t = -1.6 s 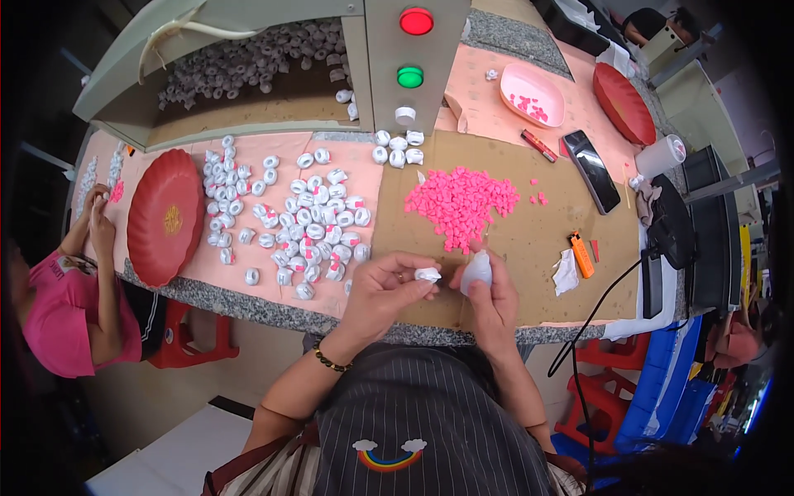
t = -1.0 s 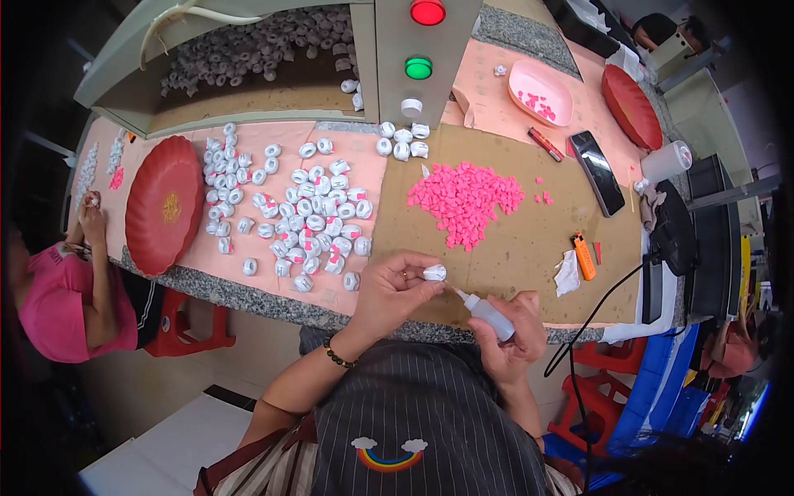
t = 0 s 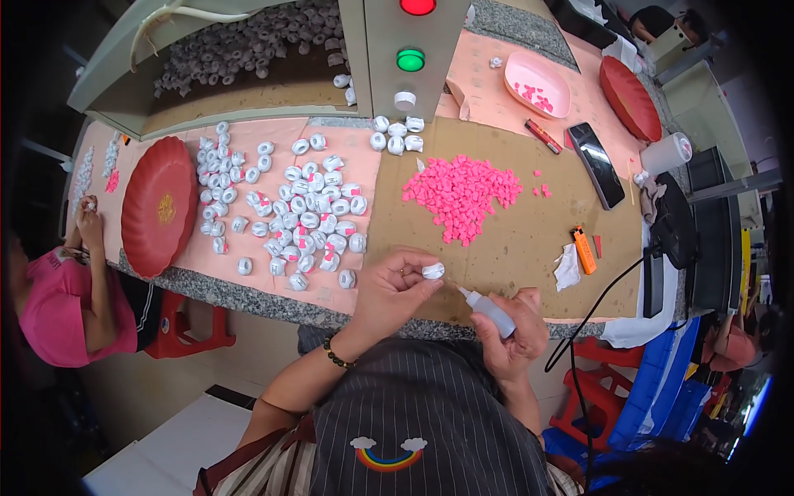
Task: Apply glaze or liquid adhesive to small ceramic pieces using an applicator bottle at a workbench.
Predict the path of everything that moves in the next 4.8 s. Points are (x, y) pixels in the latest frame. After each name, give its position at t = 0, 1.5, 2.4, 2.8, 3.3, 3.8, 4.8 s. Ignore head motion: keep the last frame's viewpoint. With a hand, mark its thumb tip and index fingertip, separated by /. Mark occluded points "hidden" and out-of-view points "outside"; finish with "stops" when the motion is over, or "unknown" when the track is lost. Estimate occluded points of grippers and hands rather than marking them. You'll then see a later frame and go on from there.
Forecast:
translucent glue applicator bottle: (491, 314) (490, 287) (485, 300) (479, 303) (452, 272) (483, 250) (496, 320)
small white ceramic piece: (378, 141) (378, 141) (378, 141) (378, 141) (378, 141) (407, 139) (435, 275)
left hand: (435, 281)/(436, 261) (441, 278)/(442, 256) (438, 288)/(446, 268) (435, 287)/(442, 273) (356, 155)/(355, 147) (410, 156)/(411, 133) (436, 285)/(440, 265)
right hand: (474, 316)/(495, 298) (467, 273)/(467, 275) (453, 281)/(451, 276) (449, 284)/(450, 280) (432, 285)/(444, 263) (470, 257)/(470, 237) (474, 323)/(495, 304)

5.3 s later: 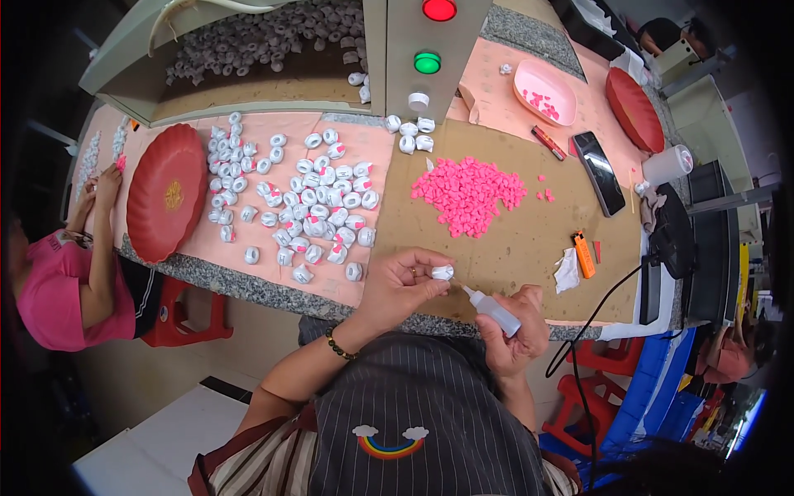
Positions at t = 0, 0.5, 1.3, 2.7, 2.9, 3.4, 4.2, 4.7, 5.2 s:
translucent glue applicator bottle: (496, 314) (496, 314) (514, 216) (454, 262) (472, 264) (493, 291) (483, 310) (480, 309) (486, 304)
small white ceramic piece: (442, 273) (443, 271) (425, 254) (250, 83) (291, 128) (448, 267) (446, 284) (447, 281) (398, 242)
left hand: (443, 283)/(448, 262) (444, 282)/(449, 262) (426, 267)/(427, 244) (248, 90)/(248, 66) (302, 142)/(313, 122) (446, 279)/(451, 255) (444, 293)/(456, 277) (446, 290)/(457, 274) (404, 248)/(407, 232)
right hand: (475, 316)/(497, 298) (477, 314)/(499, 300) (509, 206)/(515, 210) (461, 263)/(472, 251) (465, 262)/(475, 255) (462, 280)/(467, 275) (459, 290)/(458, 284) (461, 285)/(459, 281) (466, 285)/(462, 279)

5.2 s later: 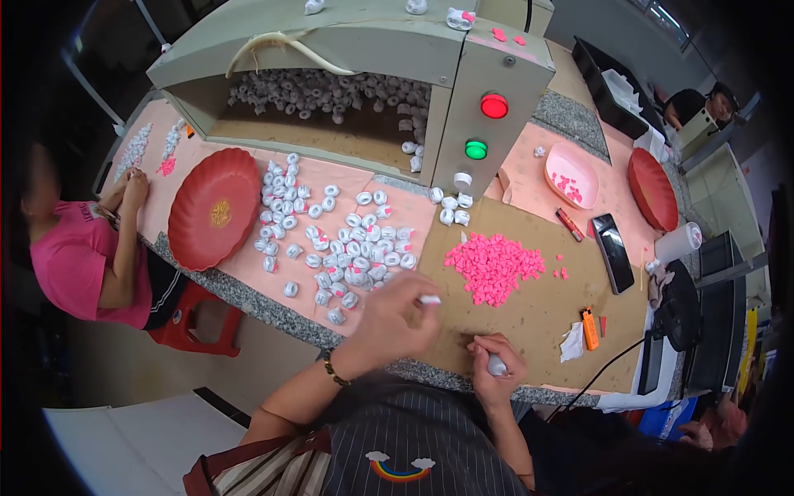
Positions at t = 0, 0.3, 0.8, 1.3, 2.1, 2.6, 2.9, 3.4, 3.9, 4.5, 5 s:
translucent glue applicator bottle: (496, 365) (491, 362) (488, 342) (480, 323) (480, 321) (476, 322) (490, 324) (510, 361) (502, 360) (503, 362) (524, 349)
small white ceramic piece: (447, 216) (447, 216) (446, 245) (445, 277) hidden hidden hidden hidden hidden hidden hidden
small white ceramic piece: hidden hidden hidden hidden hidden hidden (370, 142) (452, 319) (456, 324) (454, 325) (451, 318)
left hand: (432, 306)/(437, 293) (396, 230)/(401, 216) (446, 224)/(456, 216) (450, 287)/(456, 273) (337, 116)/(335, 110) (333, 113)/(327, 115) (372, 151)/(370, 134) (451, 330)/(454, 309) (454, 334)/(459, 314) (453, 335)/(458, 317) (452, 329)/(454, 311)
right hand: (481, 346)/(477, 340) (473, 346)/(472, 339) (468, 347)/(479, 330) (472, 327)/(473, 307) (473, 328)/(478, 311) (468, 330)/(474, 311) (483, 328)/(489, 310) (491, 363)/(509, 344) (484, 361)/(503, 346) (485, 362)/(506, 348) (511, 350)/(525, 335)

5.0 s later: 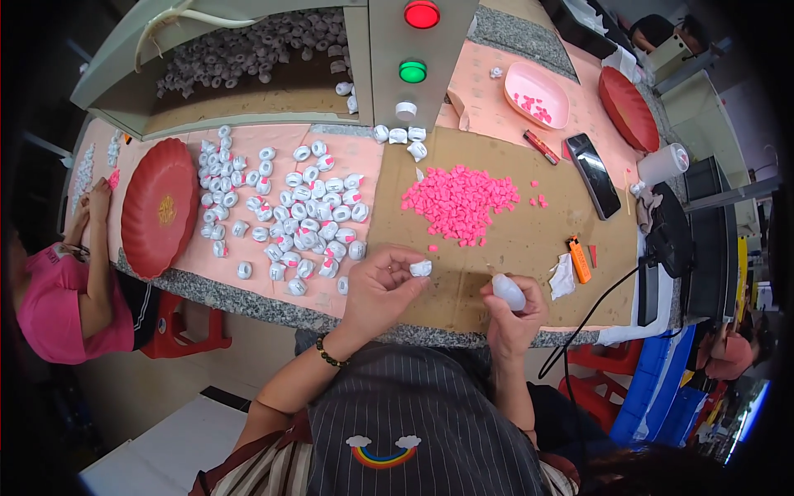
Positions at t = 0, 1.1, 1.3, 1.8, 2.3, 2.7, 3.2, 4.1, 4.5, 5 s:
translucent glue applicator bottle: (507, 293) (483, 293) (482, 299) (475, 308) (469, 315) (464, 298) (464, 286) (491, 312) (485, 321) (482, 318)
small white ceramic piece: (421, 268) (380, 252) (416, 272) (431, 291) (429, 292) hidden hidden hidden hidden hidden
small white ceramic piece: (417, 134) (417, 134) (417, 134) (417, 134) (417, 134) (417, 134) (419, 180) (422, 278) stops
tiny pink bow: hidden (442, 279) (441, 284) (438, 293) (435, 295) hidden hidden hidden hidden hidden
left hand: (423, 280)/(422, 260) (386, 266)/(380, 238) (416, 284)/(418, 260) (430, 301)/(439, 281) (428, 301)/(437, 285) (359, 251)/(361, 238) (407, 153)/(415, 137) (425, 292)/(429, 268) (427, 290)/(430, 270) (430, 288)/(432, 267)
right hand: (492, 296)/(507, 277) (449, 281)/(448, 275) (448, 286)/(451, 279) (445, 292)/(442, 285) (441, 294)/(442, 291) (437, 298)/(447, 280) (433, 289)/(446, 275) (468, 323)/(493, 293) (463, 327)/(489, 304) (461, 324)/(484, 303)

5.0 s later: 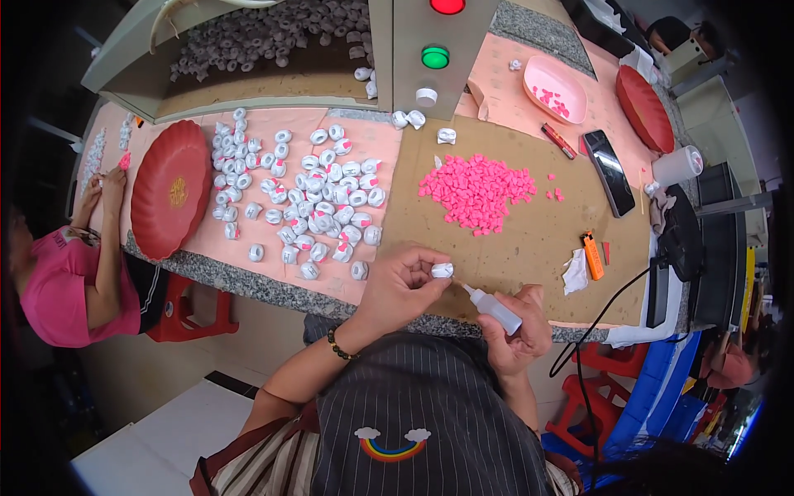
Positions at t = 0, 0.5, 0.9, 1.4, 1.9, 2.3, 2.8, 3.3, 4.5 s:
translucent glue applicator bottle: (496, 311) (503, 309) (526, 260) (495, 262) (497, 283) (484, 305) (483, 311) (496, 294) (506, 301)
small white ceramic piece: (442, 270) (437, 273) (433, 268) (428, 263) (446, 268) (445, 280) (442, 288) hidden hidden
small white ceramic piece: (399, 119) (399, 119) (399, 119) (399, 119) (399, 119) (399, 119) (399, 119) (399, 119) (435, 261)
tiny pink bow: hidden hidden hidden hidden (454, 273) (448, 284) (448, 291) hidden hidden
left hand: (445, 279)/(448, 259) (440, 283)/(443, 263) (438, 278)/(439, 255) (432, 274)/(431, 250) (444, 278)/(450, 257) (442, 284)/(453, 267) (441, 296)/(459, 280) (400, 254)/(404, 239) (438, 275)/(440, 257)
right hand: (475, 317)/(499, 296) (481, 315)/(498, 298) (500, 258)/(514, 255) (501, 246)/(500, 240) (461, 273)/(462, 271) (457, 282)/(459, 275) (453, 290)/(456, 286) (461, 287)/(467, 280) (488, 306)/(506, 289)

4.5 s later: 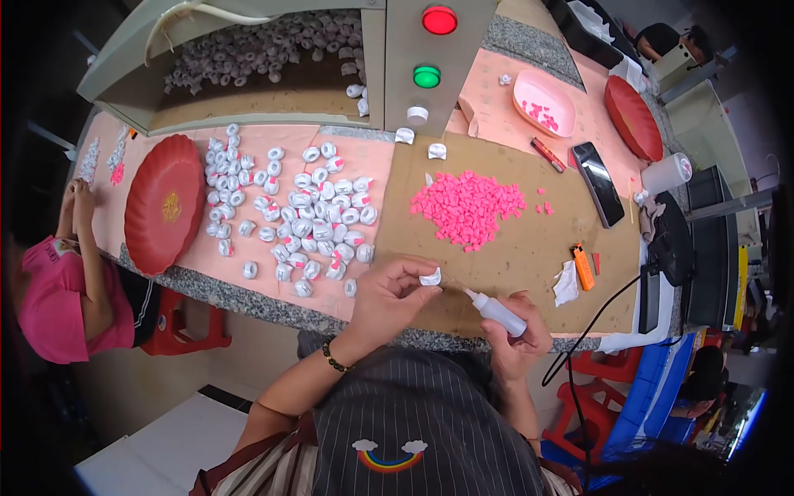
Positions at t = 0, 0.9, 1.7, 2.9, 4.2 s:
translucent glue applicator bottle: (499, 314) (487, 320) (522, 306) (473, 300) (444, 279)
small white ceramic piece: (429, 277) (433, 282) (426, 283) (428, 293) hidden
small white ceramic piece: (404, 135) (404, 135) (404, 135) (404, 135) (415, 152)
left hand: (432, 290)/(433, 272) (436, 292)/(434, 270) (430, 295)/(427, 272) (429, 299)/(434, 283) (408, 154)/(415, 145)
right hand: (482, 319)/(499, 302) (471, 324)/(490, 308) (498, 294)/(514, 285) (442, 291)/(442, 286) (436, 283)/(441, 260)

